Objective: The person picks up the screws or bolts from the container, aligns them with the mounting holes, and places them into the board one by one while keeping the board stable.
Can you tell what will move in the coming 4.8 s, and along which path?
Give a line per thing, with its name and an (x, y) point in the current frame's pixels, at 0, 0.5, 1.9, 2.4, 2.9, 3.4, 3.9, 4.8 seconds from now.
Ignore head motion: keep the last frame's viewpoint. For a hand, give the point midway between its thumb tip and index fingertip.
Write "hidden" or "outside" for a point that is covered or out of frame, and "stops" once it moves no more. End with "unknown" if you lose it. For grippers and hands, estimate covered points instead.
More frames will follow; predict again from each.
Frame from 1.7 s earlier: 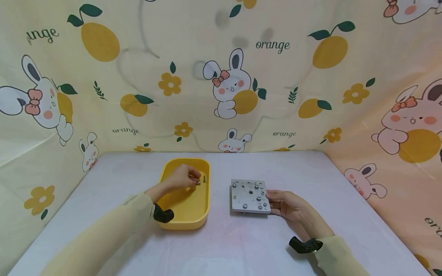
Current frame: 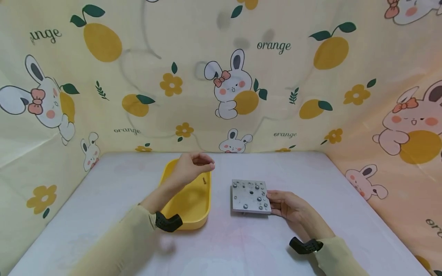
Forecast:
small metal bolt: (212, 163) (253, 186) (251, 192) stops
left hand: (219, 166) (257, 181) (259, 189) (208, 167) (206, 180) (212, 188) (215, 189) (217, 183)

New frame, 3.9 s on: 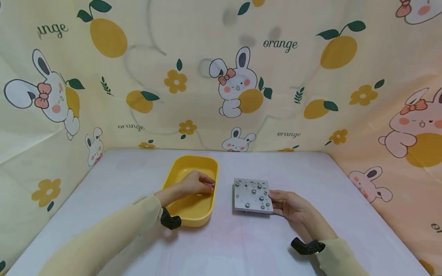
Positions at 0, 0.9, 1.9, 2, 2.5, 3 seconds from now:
small dark screw: (213, 186) hidden (249, 171) (249, 173) (245, 179) hidden
left hand: (218, 187) (219, 181) (254, 170) (255, 171) (251, 177) (252, 181)

